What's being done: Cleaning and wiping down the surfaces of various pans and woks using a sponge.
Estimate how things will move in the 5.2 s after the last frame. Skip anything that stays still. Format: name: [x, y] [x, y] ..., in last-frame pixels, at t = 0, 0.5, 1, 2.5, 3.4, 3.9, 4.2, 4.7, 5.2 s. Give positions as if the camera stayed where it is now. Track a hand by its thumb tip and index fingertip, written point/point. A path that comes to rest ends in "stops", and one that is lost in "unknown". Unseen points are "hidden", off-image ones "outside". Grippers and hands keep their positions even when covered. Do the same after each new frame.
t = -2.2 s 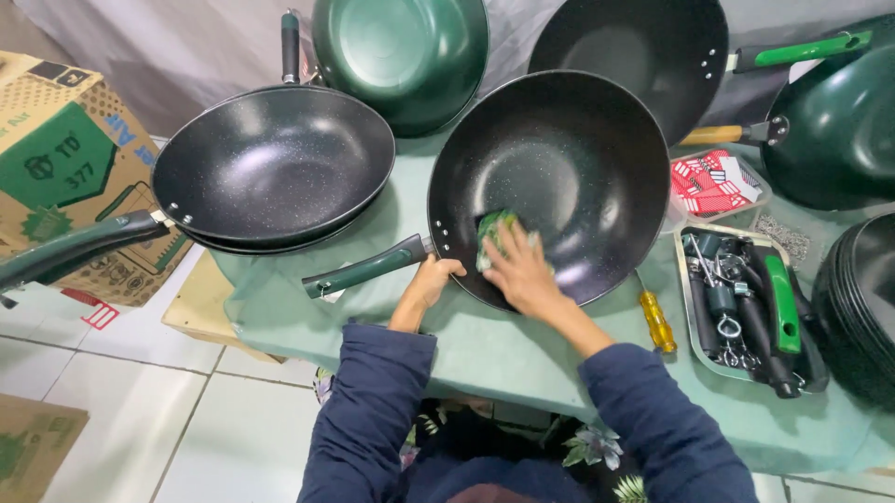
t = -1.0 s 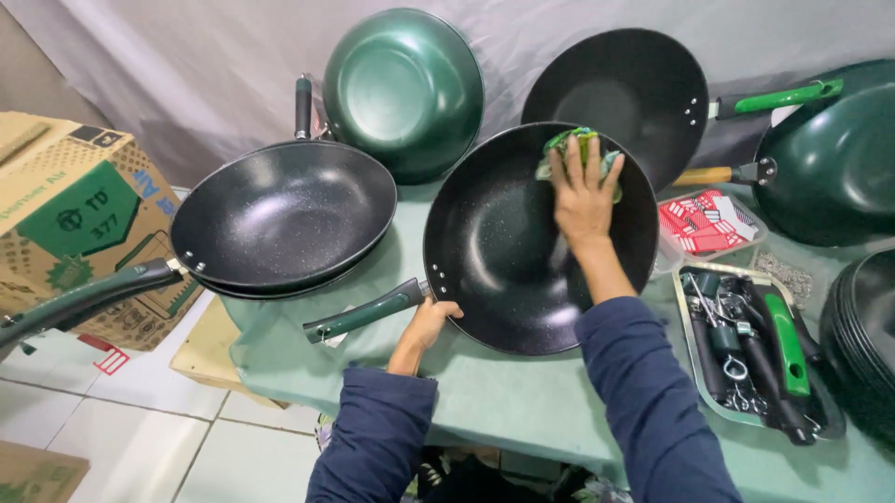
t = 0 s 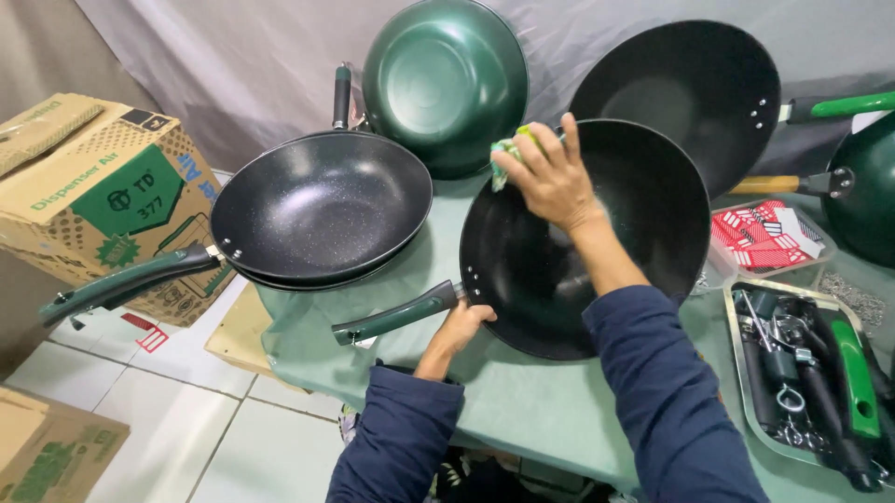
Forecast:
green patterned wiping cloth: [515, 154] [631, 198] [619, 205] [627, 258] [555, 305] [544, 305] [612, 275] [636, 258] [616, 244]
left hand: [494, 320]/[494, 305] [491, 325]/[494, 307] [491, 323]/[492, 305] [485, 325]/[488, 300] [491, 317]/[487, 291] stops
right hand: [505, 170]/[491, 152] [616, 221]/[605, 206] [601, 229]/[599, 206] [607, 282]/[616, 251] [548, 336]/[542, 309] [538, 335]/[534, 309] [590, 300]/[598, 273] [615, 279]/[620, 254] [599, 266]/[609, 236]

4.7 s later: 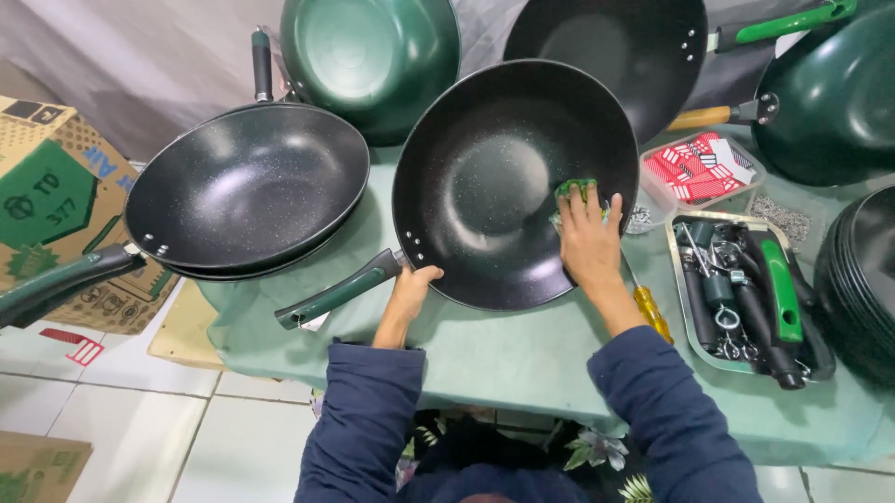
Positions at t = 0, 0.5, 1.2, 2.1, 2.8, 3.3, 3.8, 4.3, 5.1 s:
green patterned wiping cloth: [576, 198] [556, 187] [473, 134] [402, 196] [385, 146] [408, 112] [578, 149] [524, 113] [497, 176]
left hand: [442, 277]/[432, 254] [440, 279]/[434, 251] [437, 279]/[436, 255] [443, 263]/[441, 243] [450, 264]/[449, 260] [443, 276]/[444, 265] stops
right hand: [558, 222]/[561, 196] [542, 211]/[548, 180] [457, 159]/[463, 124] [400, 214]/[401, 178] [382, 187]/[370, 160] [418, 146]/[393, 128] [568, 178]/[559, 160] [503, 141]/[506, 108] [481, 213]/[482, 178]

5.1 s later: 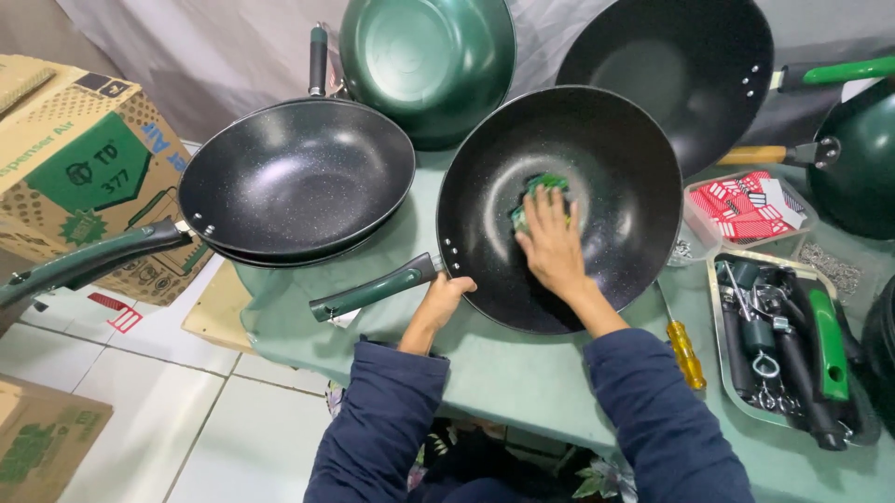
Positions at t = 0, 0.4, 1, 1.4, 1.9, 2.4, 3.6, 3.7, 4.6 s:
black wok with dark green handle: [558, 211] [553, 212] [556, 210] [555, 209] [551, 208] [550, 208] [571, 220] [573, 221] [559, 217]
green patterned wiping cloth: [540, 197] [578, 229] [631, 229] [564, 276] [526, 275] [635, 239] [531, 100] [558, 109] [478, 235]
right hand: [519, 231]/[524, 197] [564, 262]/[564, 227] [616, 257]/[614, 240] [545, 304]/[547, 286] [518, 306]/[510, 289] [611, 269]/[613, 251] [521, 129]/[530, 93] [528, 135]/[561, 103] [476, 273]/[466, 249]

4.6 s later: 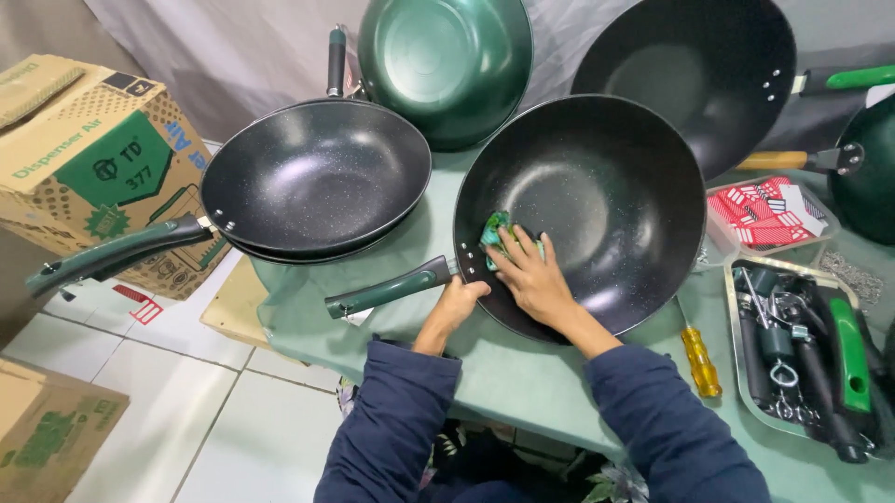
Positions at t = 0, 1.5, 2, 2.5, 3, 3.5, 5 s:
black wok with dark green handle: [579, 219] [573, 215] [574, 212] [570, 213] [566, 214] [575, 215] [584, 196]
green patterned wiping cloth: [498, 235] [498, 273] [612, 192] [574, 152] [508, 251] [526, 257] [499, 237]
left hand: [487, 292]/[489, 282] [484, 288]/[479, 266] [482, 298]/[480, 274] [485, 293]/[482, 276] [482, 292]/[481, 272] [502, 267]/[493, 287] [486, 232]/[466, 271]
right hand: [495, 273]/[485, 249] [492, 315]/[484, 281] [573, 227]/[595, 193] [542, 186]/[556, 151] [506, 295]/[496, 265] [521, 298]/[510, 273] [496, 276]/[486, 249]

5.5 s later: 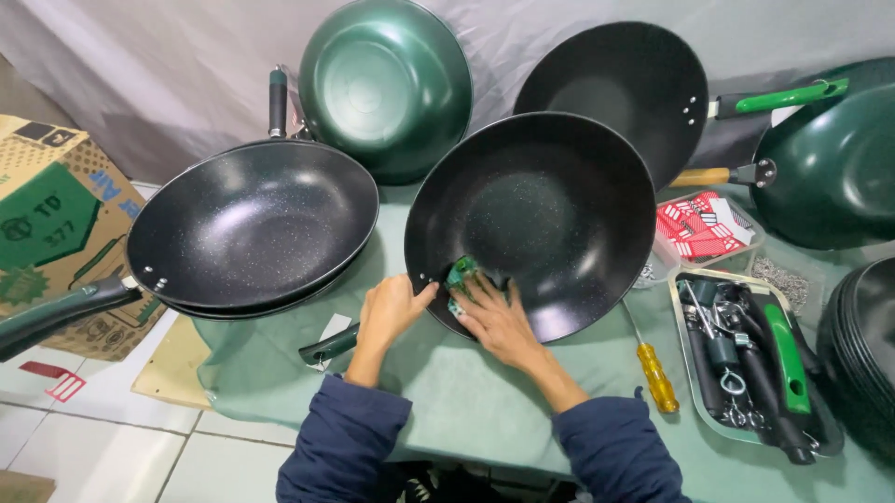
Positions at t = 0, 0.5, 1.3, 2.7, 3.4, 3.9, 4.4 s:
green patterned wiping cloth: [463, 278] [506, 268] [523, 312] [475, 301] [484, 295] [543, 304] [465, 311]
right hand: [460, 318]/[451, 293] [478, 308]/[493, 270] [534, 298]/[518, 284] [474, 316]/[478, 305] [492, 329]/[487, 298] [551, 303]/[552, 285] [477, 318]/[459, 301]

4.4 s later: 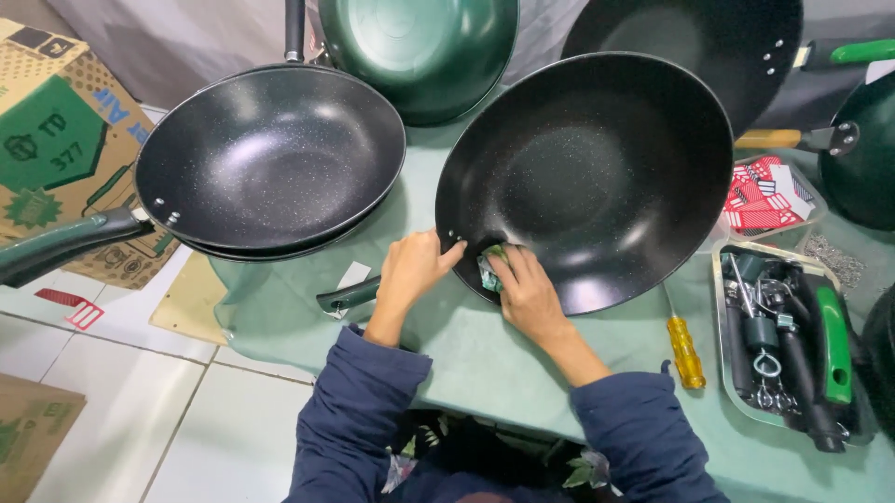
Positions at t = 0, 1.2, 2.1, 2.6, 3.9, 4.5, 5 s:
green patterned wiping cloth: [492, 265] [565, 237] [581, 245] [587, 228] [539, 92] [516, 137] [586, 145]
right hand: [504, 274]/[487, 255] [568, 251]/[553, 241] [575, 258]/[575, 252] [585, 238]/[593, 246] [525, 105]/[544, 94] [510, 154]/[519, 158] [573, 155]/[577, 166]

